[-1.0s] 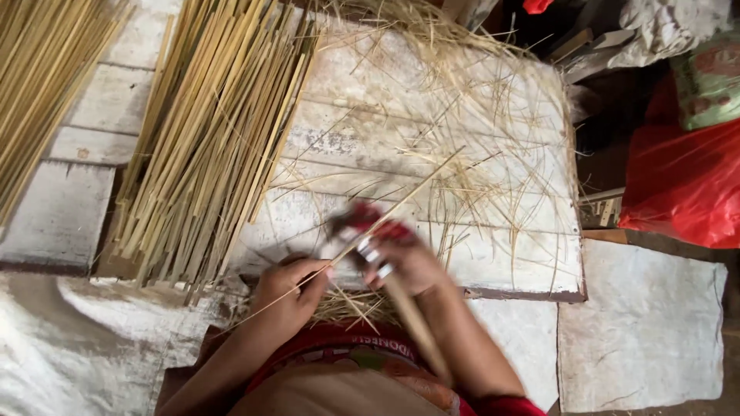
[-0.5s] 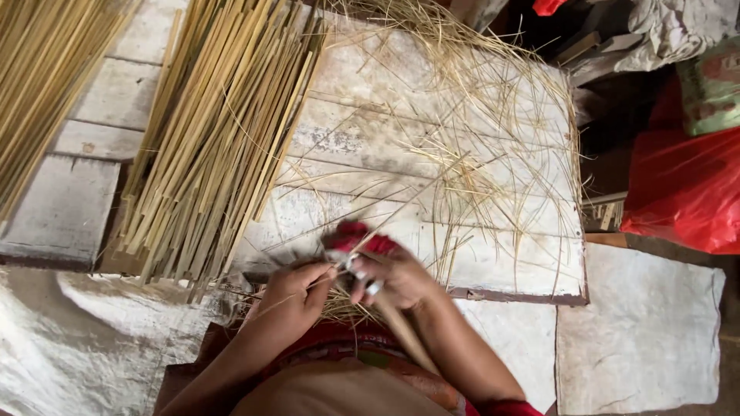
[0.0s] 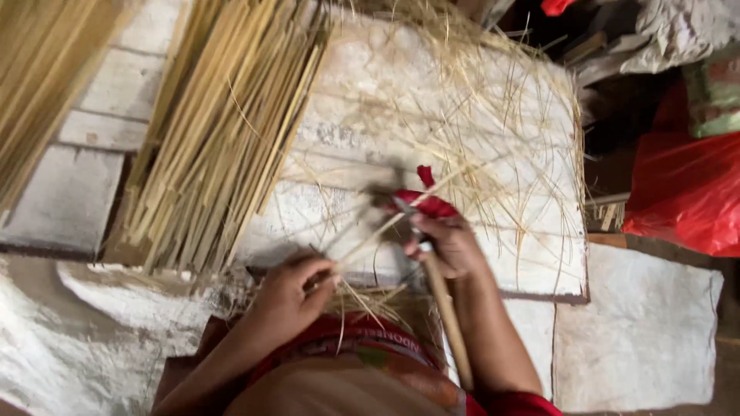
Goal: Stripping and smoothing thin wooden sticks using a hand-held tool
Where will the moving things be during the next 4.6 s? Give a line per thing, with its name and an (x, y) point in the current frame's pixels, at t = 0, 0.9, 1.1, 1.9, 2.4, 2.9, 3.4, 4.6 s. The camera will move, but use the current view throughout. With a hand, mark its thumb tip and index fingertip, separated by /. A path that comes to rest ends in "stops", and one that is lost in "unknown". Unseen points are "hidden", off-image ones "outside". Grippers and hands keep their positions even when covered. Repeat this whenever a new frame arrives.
thin bamboo stick: (372, 239) (399, 231) (381, 233) (396, 232) (401, 232) (397, 232) (390, 234) (342, 257)
knife with long wooden handle: (438, 289) (489, 275) (449, 306) (502, 270) (502, 269) (499, 271) (490, 273) (404, 313)
left hand: (333, 281)/(337, 274) (327, 290)/(335, 289) (330, 284)/(340, 286) (314, 293)/(323, 287) (326, 286)/(330, 280) (322, 286)/(324, 277) (325, 285)/(327, 274) (340, 269)/(340, 262)
right hand: (410, 228)/(406, 215) (460, 192)/(449, 178) (436, 206)/(421, 197) (488, 176)/(487, 134) (486, 179)/(475, 156) (485, 186)/(478, 159) (464, 199)/(451, 173) (370, 253)/(355, 234)

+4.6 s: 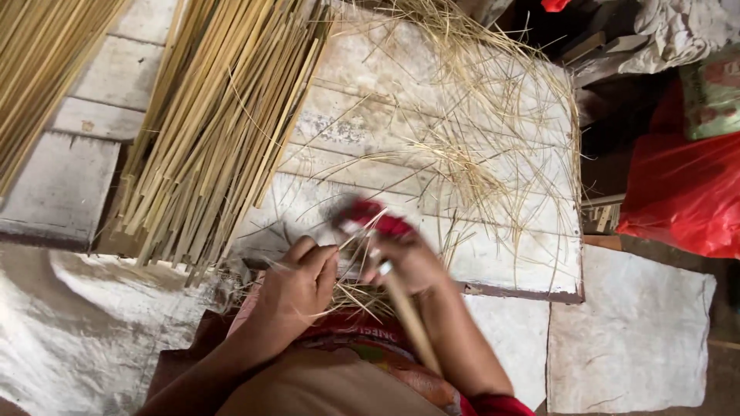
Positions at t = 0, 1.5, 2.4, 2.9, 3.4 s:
thin bamboo stick: (340, 247) (244, 319) (278, 131) (287, 180) (372, 218)
knife with long wooden handle: (401, 303) (430, 307) (461, 298) (451, 291) (473, 303)
left hand: (337, 259)/(338, 252) (341, 264)/(338, 265) (255, 91)/(286, 76) (331, 185)/(340, 180) (362, 183)/(346, 115)
right hand: (368, 243)/(353, 224) (403, 235)/(397, 232) (460, 238)/(445, 212) (464, 211)/(428, 201) (478, 238)/(466, 227)

